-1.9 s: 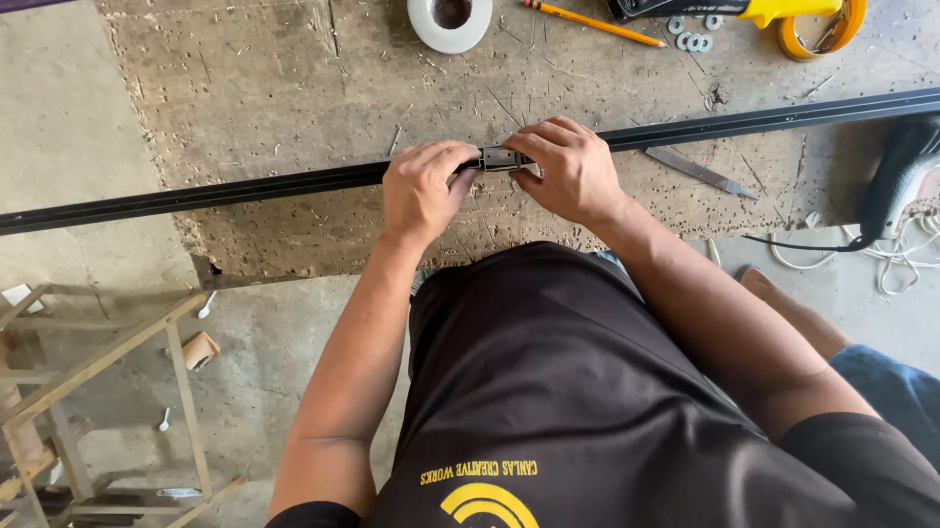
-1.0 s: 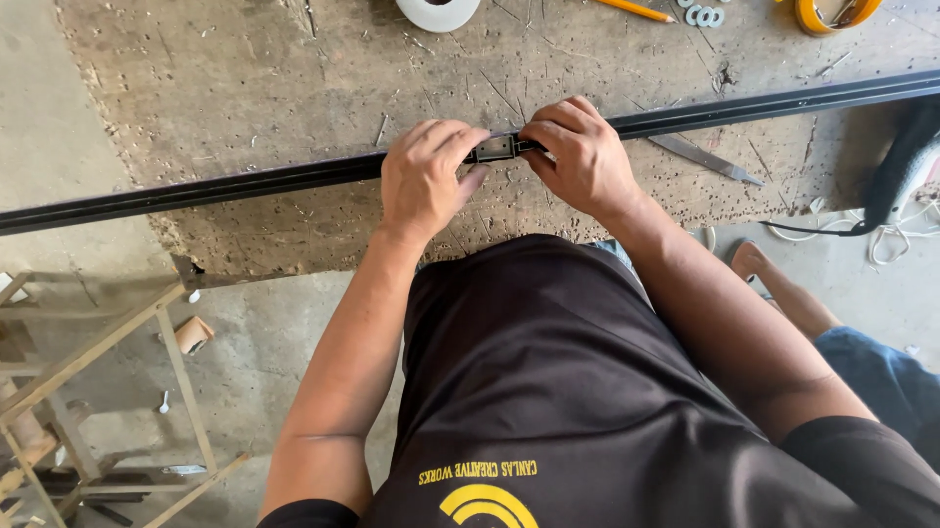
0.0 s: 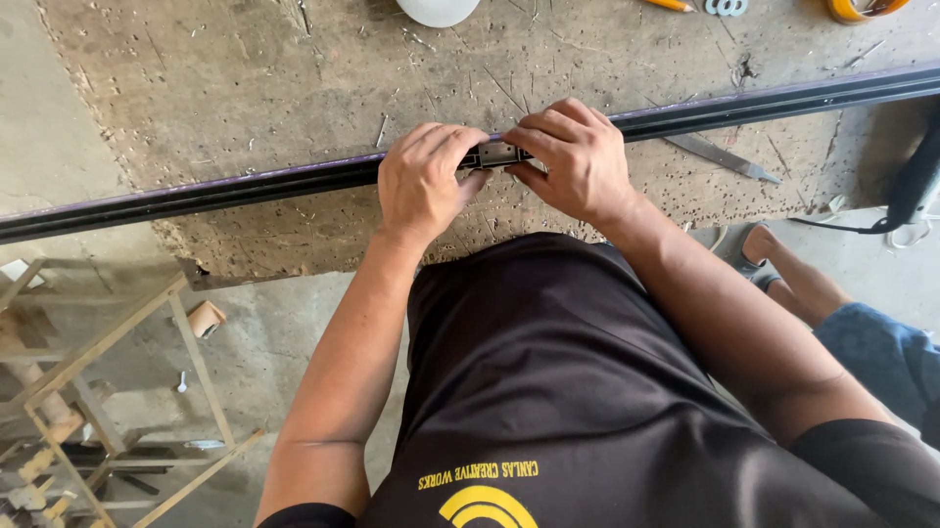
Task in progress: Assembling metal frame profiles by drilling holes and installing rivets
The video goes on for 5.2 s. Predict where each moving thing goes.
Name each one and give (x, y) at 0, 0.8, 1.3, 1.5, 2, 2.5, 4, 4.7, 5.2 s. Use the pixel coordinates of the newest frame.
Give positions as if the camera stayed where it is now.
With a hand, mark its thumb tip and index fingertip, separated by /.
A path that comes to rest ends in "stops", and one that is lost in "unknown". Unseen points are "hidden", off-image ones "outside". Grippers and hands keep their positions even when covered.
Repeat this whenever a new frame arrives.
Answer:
left hand: (488, 168)/(482, 138) (462, 160)/(463, 149) (461, 159)/(464, 148) (460, 157)/(462, 150) (464, 160)/(466, 151) (466, 163)/(471, 148) (463, 158)/(470, 149) (494, 164)/(488, 137) (504, 163)/(487, 140)

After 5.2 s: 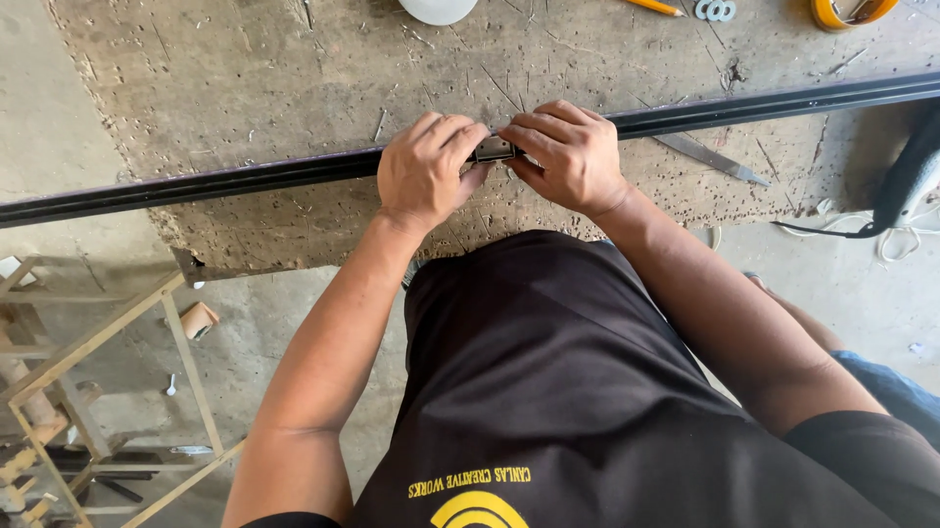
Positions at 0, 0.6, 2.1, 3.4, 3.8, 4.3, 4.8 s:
long black aluminium profile: (477, 148) (475, 147) (470, 144) (486, 129) stops
left hand: (498, 157)/(482, 134) (503, 165)/(479, 126) (469, 158)/(477, 126) (508, 159)/(485, 133) (504, 159)/(486, 131) (502, 156)/(484, 132) (493, 142)/(483, 130)
right hand: (501, 153)/(505, 135) (525, 145)/(530, 131) (502, 155)/(503, 135) (499, 144)/(497, 126) (497, 157)/(502, 142) (494, 150)/(499, 145) (500, 139)/(493, 140)

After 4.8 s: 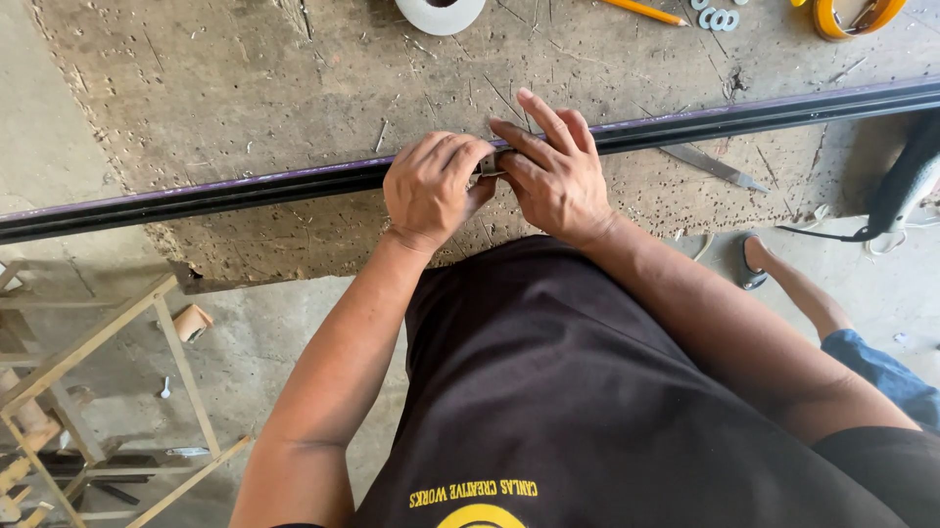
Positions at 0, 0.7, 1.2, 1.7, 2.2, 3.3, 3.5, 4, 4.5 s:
left hand: (497, 159)/(487, 148) (488, 164)/(490, 163) (470, 169)/(483, 159) (476, 168)/(483, 162) (489, 161)/(494, 162) (481, 161)/(485, 167) (476, 160)/(482, 169) (484, 162)/(480, 168) (490, 161)/(484, 168)

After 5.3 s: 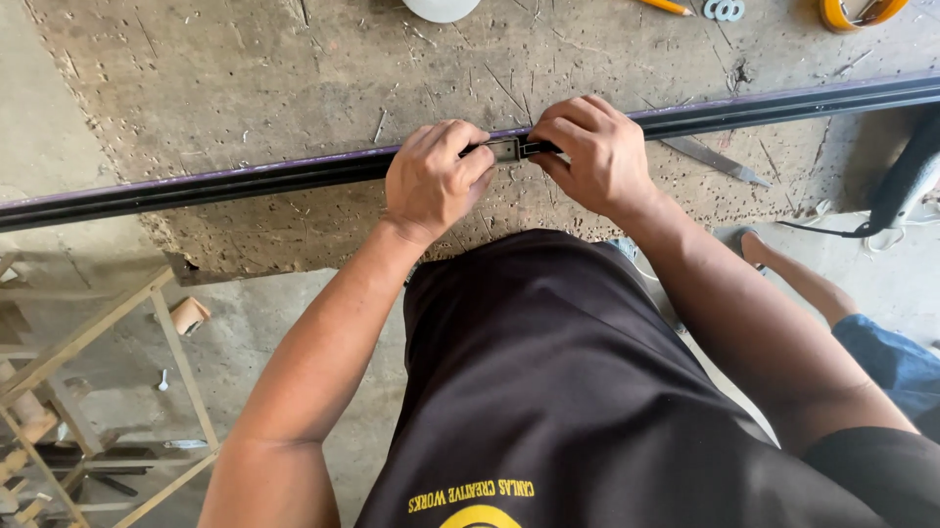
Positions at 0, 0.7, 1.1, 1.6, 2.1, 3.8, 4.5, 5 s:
long black aluminium profile: (491, 145) (488, 146) (491, 146) (490, 147) (491, 146) (516, 142) stops
grey-green electric drill: (912, 169) (912, 169) (912, 169) (912, 169) (912, 169) hidden (582, 221) (574, 220)
left hand: (493, 163)/(483, 164) (497, 164)/(483, 165) (497, 165)/(484, 166) (497, 158)/(485, 163) (493, 158)/(482, 163) (491, 158)/(488, 162) (480, 149)/(482, 166) (476, 149)/(481, 168)
right hand: (531, 153)/(537, 135) (529, 149)/(536, 139) (529, 150)/(538, 140) (504, 159)/(507, 138) (504, 158)/(508, 141) unknown

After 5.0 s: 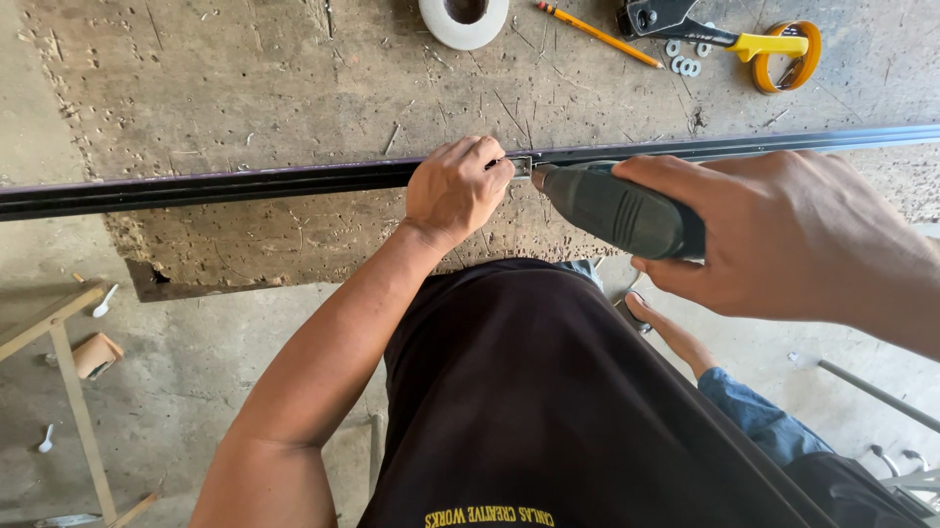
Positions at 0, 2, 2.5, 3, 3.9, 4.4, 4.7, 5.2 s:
short black profile offcut: (519, 166) (520, 158) (505, 166) (510, 159) (559, 60) (508, 86) stops
grey-green electric drill: (620, 210) hidden (908, 201) (824, 175) stops
yellow-handled rivet gun: (708, 28) (708, 28) (708, 28) (708, 28) (708, 28) (701, 1) (830, 13) (621, 229)
small silver metal bracket: (519, 166) hidden (543, 169) (539, 165) (523, 165) (529, 137) (534, 113) (534, 231)
left hand: (490, 160)/(496, 177) (512, 173)/(506, 175) (533, 179)/(532, 180) (529, 177)/(523, 175) (522, 186)/(525, 145) (521, 130)/(511, 136) (551, 119)/(553, 112) (543, 238)/(558, 223)
right hand: (651, 258)/(624, 164) (692, 312)/(674, 290) (868, 218)/outside (785, 178)/(886, 183) (596, 77)/(607, 37) (731, 27)/outside (852, 17)/outside (630, 235)/(634, 221)

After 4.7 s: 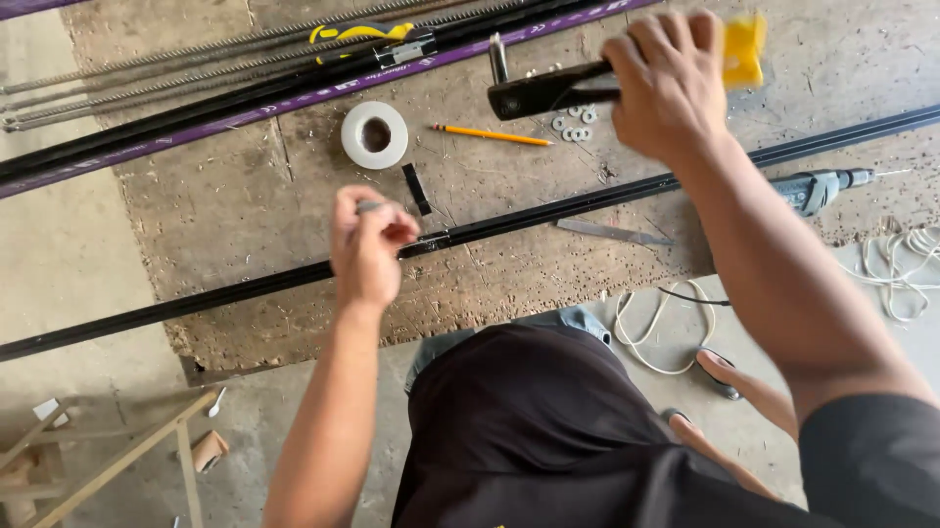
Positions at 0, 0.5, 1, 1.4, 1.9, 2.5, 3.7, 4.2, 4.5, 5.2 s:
yellow-handled rivet gun: (609, 81) (552, 282) (552, 276) (552, 273) (540, 275) (534, 271) (562, 267) (616, 271) (626, 267) (591, 272)
small silver metal bracket: (369, 208) (436, 294) hidden hidden hidden hidden hidden hidden hidden (423, 234)
left hand: (387, 209)/(384, 204) (446, 299)/(461, 284) (487, 291)/(480, 271) (482, 289)/(477, 268) (476, 288)/(473, 269) (476, 286)/(479, 272) (400, 242)/(411, 223) (426, 258)/(439, 255) (402, 249)/(414, 253) (427, 236)/(420, 227)
right hand: (625, 79)/(609, 51) (555, 286)/(553, 273) (726, 122)/(705, 129) (687, 104)/(707, 98) (476, 272)/(467, 268) (522, 289)/(521, 245) (555, 305)/(564, 243) (601, 325)/(606, 263) (612, 322)/(610, 251) (580, 326)/(581, 253)

